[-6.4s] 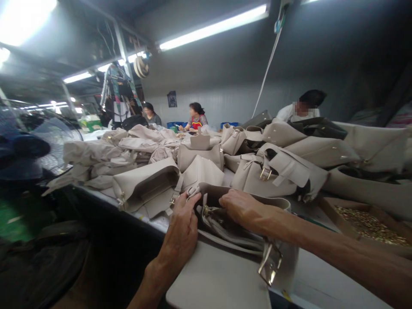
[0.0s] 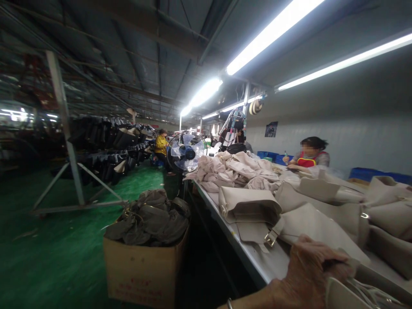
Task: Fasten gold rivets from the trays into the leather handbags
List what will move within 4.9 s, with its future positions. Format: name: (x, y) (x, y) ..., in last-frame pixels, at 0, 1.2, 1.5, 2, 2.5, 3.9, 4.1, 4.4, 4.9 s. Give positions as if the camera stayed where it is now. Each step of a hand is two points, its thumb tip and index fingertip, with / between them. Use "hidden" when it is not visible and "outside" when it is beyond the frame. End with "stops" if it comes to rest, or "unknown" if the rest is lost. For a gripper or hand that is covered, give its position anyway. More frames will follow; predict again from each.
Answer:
beige leather handbag: (367, 292) outside outside outside outside outside (360, 306) (344, 297) outside
left hand: (352, 273)/(356, 268) (345, 269)/(361, 274) (343, 271)/(348, 262) (347, 271)/(351, 273) (339, 264)/(344, 265) (319, 274)/(331, 265) (319, 277)/(329, 257) (323, 277)/(326, 253) (331, 266)/(337, 271)

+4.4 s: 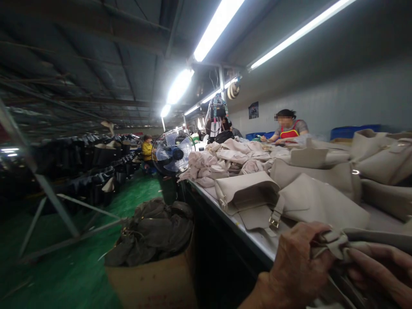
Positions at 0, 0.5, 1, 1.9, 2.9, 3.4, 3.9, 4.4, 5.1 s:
beige leather handbag: (364, 270) outside outside outside outside outside outside outside hidden
left hand: (337, 252)/(333, 225) (341, 237)/(347, 240) (330, 231)/(337, 236) (336, 235)/(347, 239) (352, 242)/(354, 247) (360, 247)/(354, 241) unknown

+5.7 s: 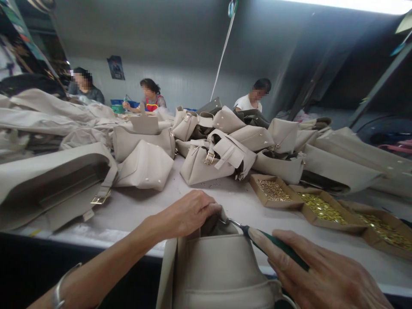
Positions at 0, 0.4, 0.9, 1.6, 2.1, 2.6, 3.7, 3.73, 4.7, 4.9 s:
beige leather handbag: (216, 262) (214, 266) (213, 267) (215, 268) (219, 272) (213, 274) (214, 271) (214, 272) (212, 262) (211, 257)
green-handled screwdriver: (269, 244) (261, 243) (251, 241) (258, 237) (257, 232) (242, 233) (246, 236) (246, 236) (237, 208) (237, 207)
left hand: (222, 206)/(209, 222) (227, 209)/(209, 221) (210, 227)/(215, 226) (211, 225)/(214, 227) (214, 227)/(219, 225) (214, 231)/(216, 230) (205, 217)/(204, 220) (204, 216)/(204, 220) (204, 218)/(211, 214) (203, 218)/(208, 215)

